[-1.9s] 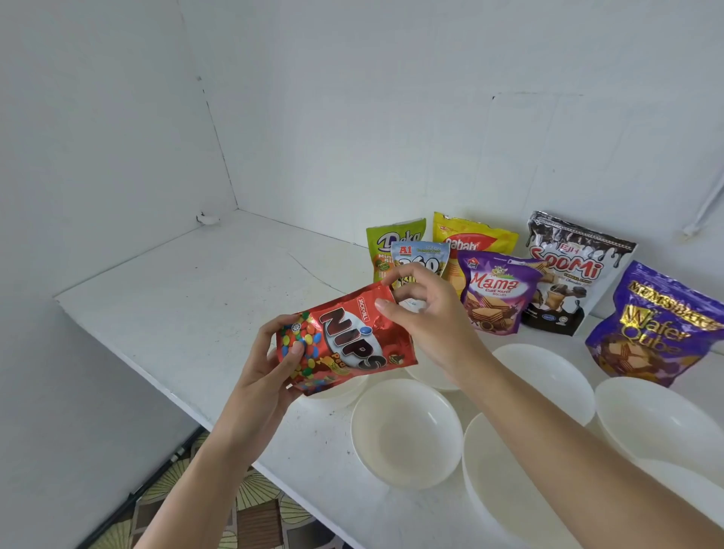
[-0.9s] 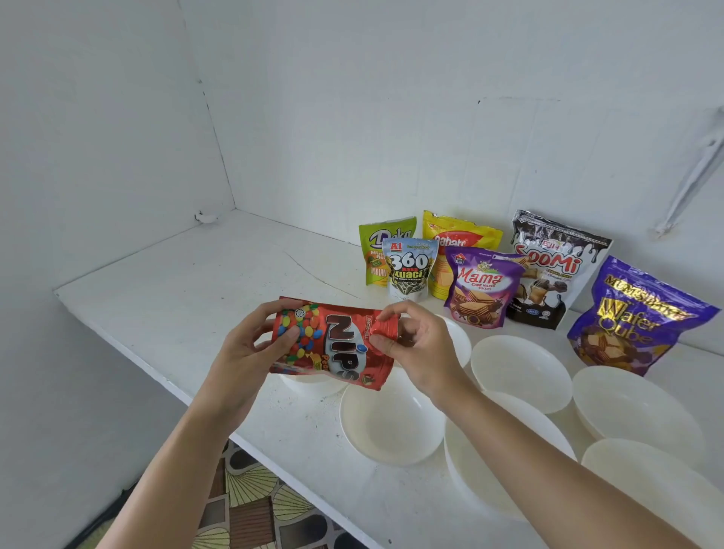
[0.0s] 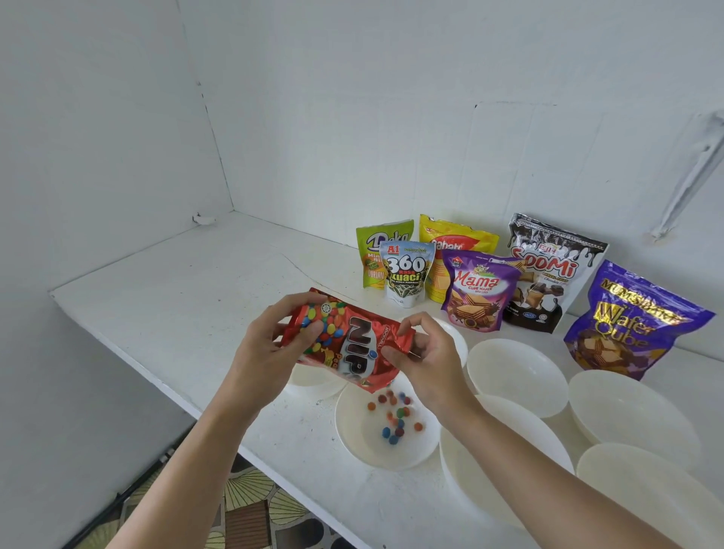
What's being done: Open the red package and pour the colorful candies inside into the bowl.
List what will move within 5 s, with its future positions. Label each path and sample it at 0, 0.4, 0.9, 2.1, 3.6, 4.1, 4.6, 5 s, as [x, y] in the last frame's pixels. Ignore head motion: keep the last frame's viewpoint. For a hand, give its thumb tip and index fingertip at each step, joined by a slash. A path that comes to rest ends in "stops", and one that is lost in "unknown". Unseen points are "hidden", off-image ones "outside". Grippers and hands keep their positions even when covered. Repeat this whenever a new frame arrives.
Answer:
red Nips candy pouch: [348, 341] [346, 331] [350, 311] [370, 333] [323, 244] [298, 233] [306, 275] [305, 282]
left hand: [316, 321]/[322, 301] [316, 311]/[324, 289] [324, 281]/[336, 259] [361, 305]/[376, 292] [294, 245]/[313, 261] [288, 261]/[284, 238] [298, 288]/[296, 277] [317, 269]/[319, 269]
right hand: [384, 346]/[399, 334] [383, 341]/[398, 331] [386, 329]/[404, 318] [400, 341]/[428, 321] [369, 260]/[362, 255] [330, 245]/[340, 234] [327, 289]/[331, 283] [353, 264]/[352, 261]

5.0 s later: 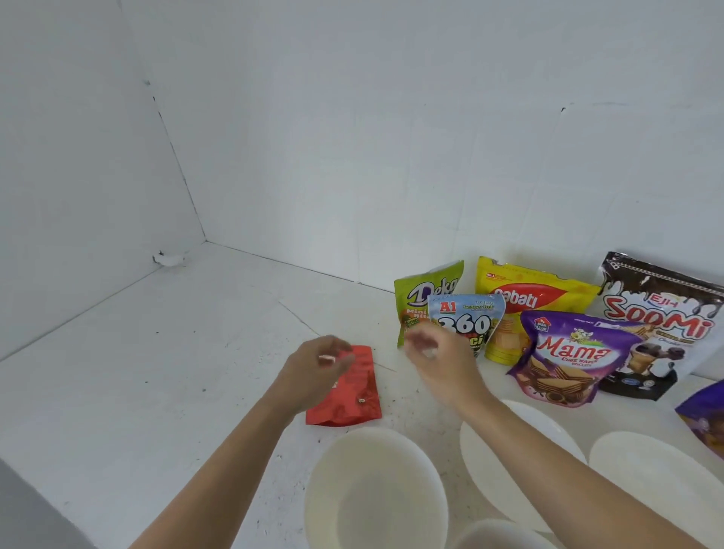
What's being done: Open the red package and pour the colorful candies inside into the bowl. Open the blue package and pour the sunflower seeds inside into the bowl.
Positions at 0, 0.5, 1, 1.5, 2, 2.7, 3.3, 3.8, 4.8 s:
blue 360 Kuaci sunflower seed pouch: [467, 325] [457, 332] [450, 339] [320, 341] [258, 441] [259, 464] [262, 467] [264, 464] [268, 461]
left hand: [353, 353]/[354, 351] [453, 323]/[452, 311] [430, 325]/[432, 315] [285, 296]/[287, 275] [201, 421]/[210, 420] [215, 435]/[233, 438] [223, 447]/[237, 441] [231, 438]/[246, 428] [242, 434]/[263, 413]
right hand: [407, 342]/[403, 337] [492, 307]/[478, 303] [480, 309]/[464, 311] [342, 292]/[334, 282] [262, 396]/[248, 392] [242, 429]/[228, 423] [251, 435]/[236, 432] [250, 438]/[248, 425] [249, 431]/[259, 412]

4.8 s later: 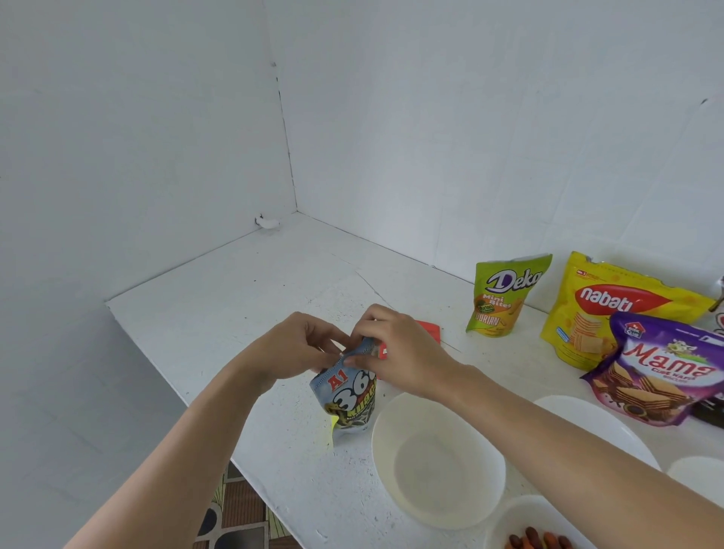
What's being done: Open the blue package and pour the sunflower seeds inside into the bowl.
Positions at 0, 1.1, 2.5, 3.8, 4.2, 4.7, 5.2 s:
blue 360 Kuaci sunflower seed pouch: [347, 393] [346, 394] [343, 375] [501, 407] [518, 427] [449, 444] [385, 430]
left hand: [333, 362]/[352, 350] [347, 364]/[350, 332] [343, 302]/[336, 296] [408, 427]/[421, 396] [468, 471]/[457, 408] [383, 471]/[377, 417] [342, 455]/[339, 403]
right hand: [342, 359]/[349, 348] [361, 382]/[351, 370] [351, 347]/[362, 349] [548, 302]/[551, 336] [589, 321]/[580, 356] [519, 370]/[526, 355] [446, 381]/[448, 372]

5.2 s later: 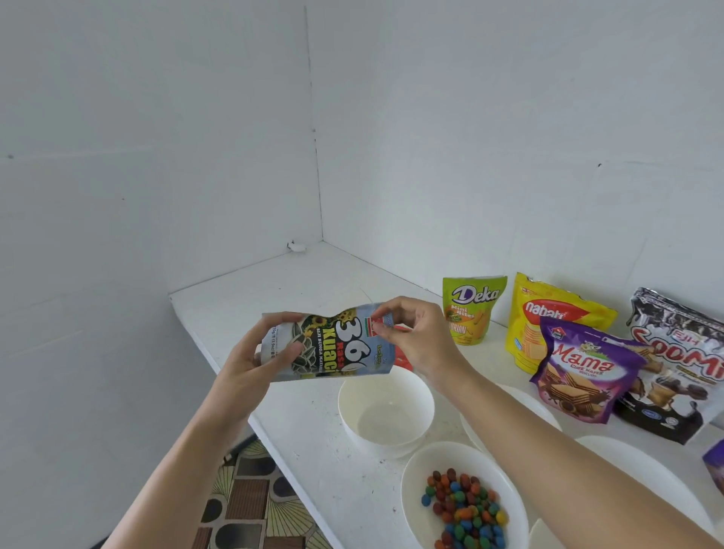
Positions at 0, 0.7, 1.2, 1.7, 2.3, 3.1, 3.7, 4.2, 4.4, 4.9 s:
blue 360 Kuaci sunflower seed pouch: [329, 343] [337, 367] [345, 340] [348, 339] [355, 345] [362, 325] [368, 314] [367, 341] [369, 318] [374, 326]
left hand: [299, 344]/[303, 320] [313, 358]/[320, 331] [321, 317]/[329, 297] [326, 309]/[331, 293] [340, 311]/[347, 296] [343, 302]/[352, 278] [341, 290]/[339, 264] [343, 333]/[347, 299] [343, 311]/[356, 291] [359, 319]/[374, 294]
right hand: [374, 325]/[376, 319] [377, 377]/[385, 369] [382, 356]/[393, 351] [382, 362]/[394, 356] [385, 372]/[399, 367] [394, 356]/[407, 350] [399, 351]/[410, 344] [396, 374]/[409, 369] [396, 354]/[411, 349] [402, 362]/[417, 358]

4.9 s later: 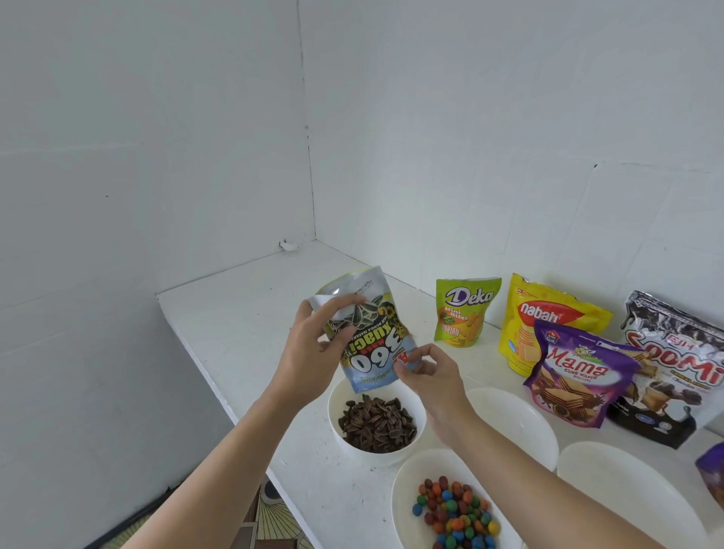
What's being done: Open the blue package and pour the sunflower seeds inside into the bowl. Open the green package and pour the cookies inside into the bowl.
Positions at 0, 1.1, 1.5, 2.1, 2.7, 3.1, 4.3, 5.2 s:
blue 360 Kuaci sunflower seed pouch: [364, 331] [367, 344] [369, 335] [374, 317] [375, 267] [379, 321] [383, 331] [383, 331]
green Deka cookie pouch: [464, 310] [464, 310] [464, 310] [464, 310] [464, 310] [464, 310] [455, 316] [310, 333]
left hand: [348, 324]/[363, 299] [350, 330]/[367, 313] [358, 304]/[361, 291] [361, 285]/[358, 276] [356, 275]/[358, 276] [369, 335]/[371, 328] [439, 289]/[446, 285] [285, 294]/[285, 290]
right hand: [393, 367]/[409, 364] [383, 360]/[404, 352] [379, 345]/[394, 320] [386, 286]/[381, 283] [404, 289]/[401, 273] [417, 359]/[401, 339] [478, 292]/[464, 294] [321, 293]/[314, 290]

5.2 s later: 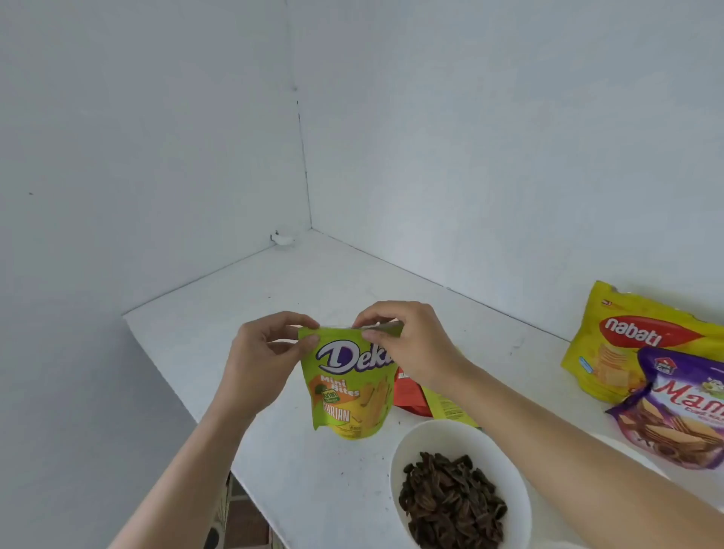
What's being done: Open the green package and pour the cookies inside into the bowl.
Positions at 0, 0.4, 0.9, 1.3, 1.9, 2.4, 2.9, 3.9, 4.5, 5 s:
green Deka cookie pouch: [350, 380] [341, 412] [340, 412] [341, 418] [341, 419] [341, 419] [345, 403] [349, 419] [399, 341] [544, 312]
left hand: [315, 336]/[316, 332] [307, 380]/[306, 374] [316, 374]/[315, 378] [311, 389]/[326, 385] [314, 376]/[324, 378] [330, 373]/[343, 369] [313, 354]/[332, 361] [325, 369]/[337, 368] [367, 257]/[377, 256] [489, 306]/[503, 320]
right hand: [367, 331]/[357, 328] [344, 371]/[341, 363] [332, 367]/[327, 364] [330, 377]/[329, 377] [342, 386]/[341, 388] [354, 365]/[352, 359] [374, 382]/[364, 383] [362, 409]/[365, 402] [417, 299]/[429, 303] [583, 247]/[591, 272]

